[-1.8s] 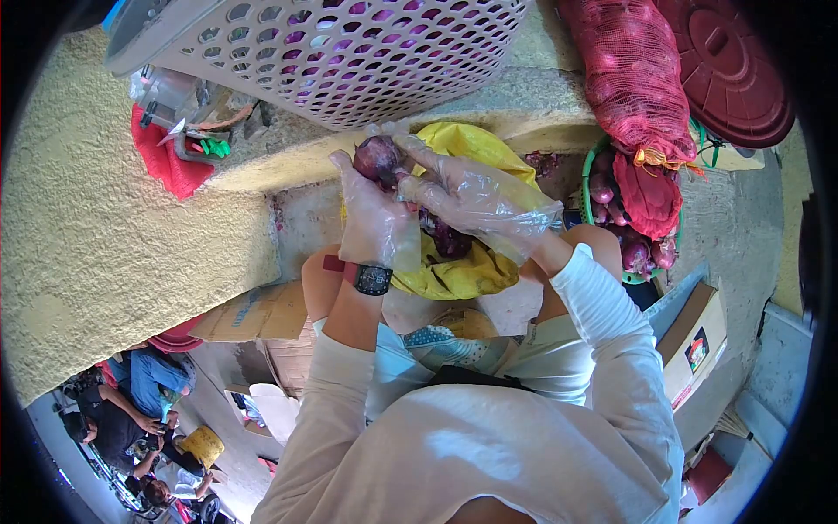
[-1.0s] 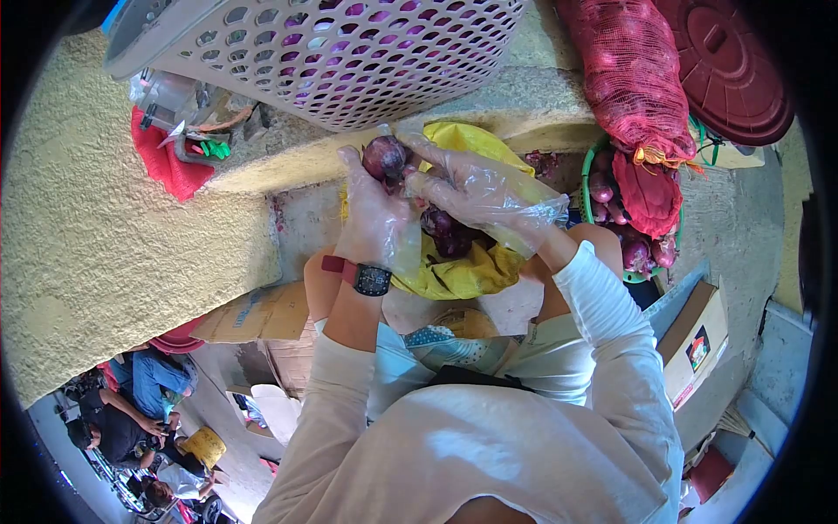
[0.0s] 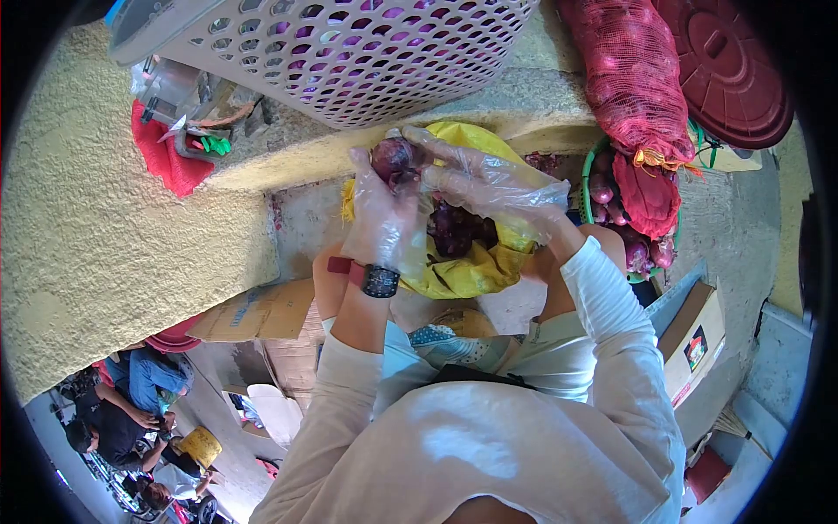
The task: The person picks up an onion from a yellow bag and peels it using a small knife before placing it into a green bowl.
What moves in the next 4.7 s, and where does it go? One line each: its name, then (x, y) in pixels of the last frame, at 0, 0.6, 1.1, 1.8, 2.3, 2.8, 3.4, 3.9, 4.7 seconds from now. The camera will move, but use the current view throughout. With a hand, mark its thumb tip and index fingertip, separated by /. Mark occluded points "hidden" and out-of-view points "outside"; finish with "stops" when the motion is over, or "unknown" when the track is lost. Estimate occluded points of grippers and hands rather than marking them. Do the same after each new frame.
red onion: (395, 160) (397, 164) (400, 162) (417, 155) (427, 156) (427, 159) (421, 163) (413, 166) (429, 173)
small knife: (420, 157) (423, 155) (428, 156) (458, 123) (458, 126) (453, 140) (447, 163) (456, 179) (455, 178)
left hand: (373, 143)/(403, 143) (401, 171)/(406, 148) (429, 190)/(408, 155) (379, 135)/(408, 128) (398, 129)/(423, 121) (397, 132)/(427, 134) (395, 130)/(429, 141) (386, 129)/(419, 140) (413, 135)/(440, 154)
right hand: (426, 180)/(413, 143) (423, 181)/(409, 148) (436, 185)/(415, 138) (461, 146)/(459, 136) (434, 173)/(451, 141) (439, 181)/(459, 140) (438, 187)/(456, 175) (445, 217)/(470, 186) (441, 205)/(469, 189)

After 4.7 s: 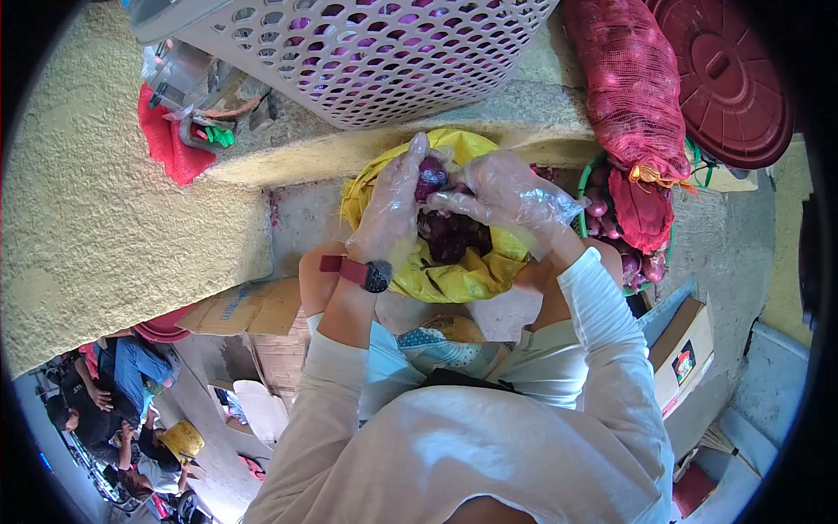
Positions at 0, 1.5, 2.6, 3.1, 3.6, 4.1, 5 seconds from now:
red onion: (429, 177) (424, 171) (414, 163) (413, 159) (415, 159) (429, 167) (431, 170)
small knife: (454, 183) (456, 165) (437, 228) (449, 209) (450, 197) (460, 166) (461, 173)
left hand: (417, 138)/(442, 159) (399, 132)/(432, 150) (389, 126)/(423, 144) (386, 130)/(407, 139) (393, 131)/(406, 136) (414, 138)/(432, 142) (419, 139)/(441, 143)
right hand: (439, 208)/(468, 195) (441, 203)/(468, 171) (435, 257)/(469, 231) (443, 238)/(474, 207) (442, 227)/(476, 200) (439, 197)/(471, 172) (444, 194)/(464, 173)

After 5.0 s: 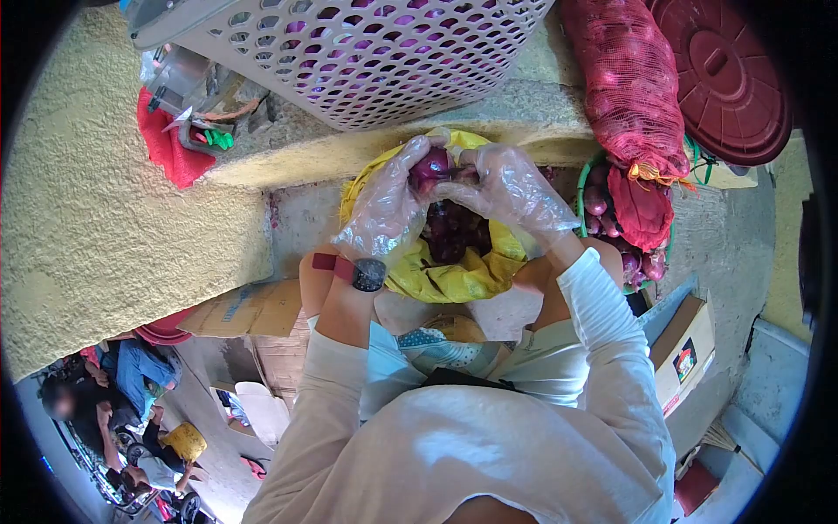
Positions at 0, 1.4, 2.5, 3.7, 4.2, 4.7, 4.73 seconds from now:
left hand: (417, 140)/(439, 144) (397, 134)/(425, 140) (421, 145)/(432, 141) (398, 138)/(422, 146) (404, 140)/(425, 148) (406, 150)/(426, 148) (404, 150)/(424, 148)
right hand: (443, 195)/(462, 173) (433, 211)/(465, 177) (440, 207)/(483, 193) (439, 200)/(466, 165) (440, 199)/(466, 166) (433, 191)/(474, 184) (432, 190)/(474, 184)

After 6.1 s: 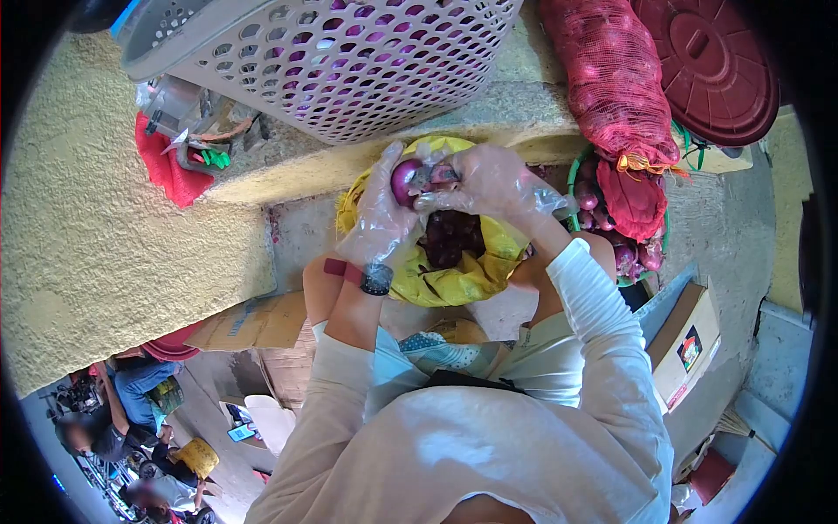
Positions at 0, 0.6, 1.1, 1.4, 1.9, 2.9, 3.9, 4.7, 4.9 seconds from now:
red onion: (410, 181) (397, 187) (408, 188) (399, 189) (408, 185) (402, 180) (390, 178) (376, 180) (368, 178)
small knife: (437, 174) (421, 184) (435, 180) (424, 186) (440, 176) (432, 176) (422, 183) (431, 180) (436, 190)
left hand: (392, 145)/(419, 151) (373, 167)/(394, 165) (382, 153)/(408, 158) (366, 161)/(395, 163) (386, 151)/(413, 156) (383, 153)/(408, 148) (356, 165)/(385, 148) (336, 164)/(370, 145) (330, 162)/(362, 147)
right hand: (427, 205)/(452, 181) (411, 206)/(448, 196) (420, 214)/(459, 187) (413, 212)/(452, 194) (426, 201)/(460, 183) (415, 201)/(458, 186) (404, 205)/(440, 200) (420, 193)/(446, 187) (432, 210)/(458, 190)

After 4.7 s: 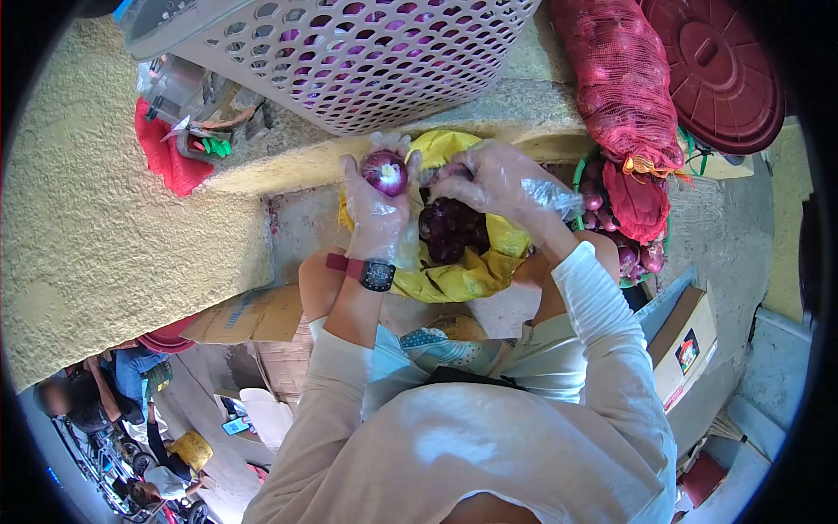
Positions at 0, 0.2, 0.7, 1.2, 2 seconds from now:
red onion: (384, 173) (375, 170) (408, 175) (411, 173) (419, 194)
small knife: (443, 174) (446, 185) (445, 147) (447, 148) (449, 180)
left hand: (343, 155)/(379, 136) (337, 152)/(370, 138) (371, 136)/(408, 144) (387, 137)/(420, 151) (421, 145)/(433, 175)
right hand: (431, 187)/(456, 182) (442, 204)/(467, 185) (440, 184)/(455, 153) (440, 187)/(452, 155) (446, 209)/(467, 180)

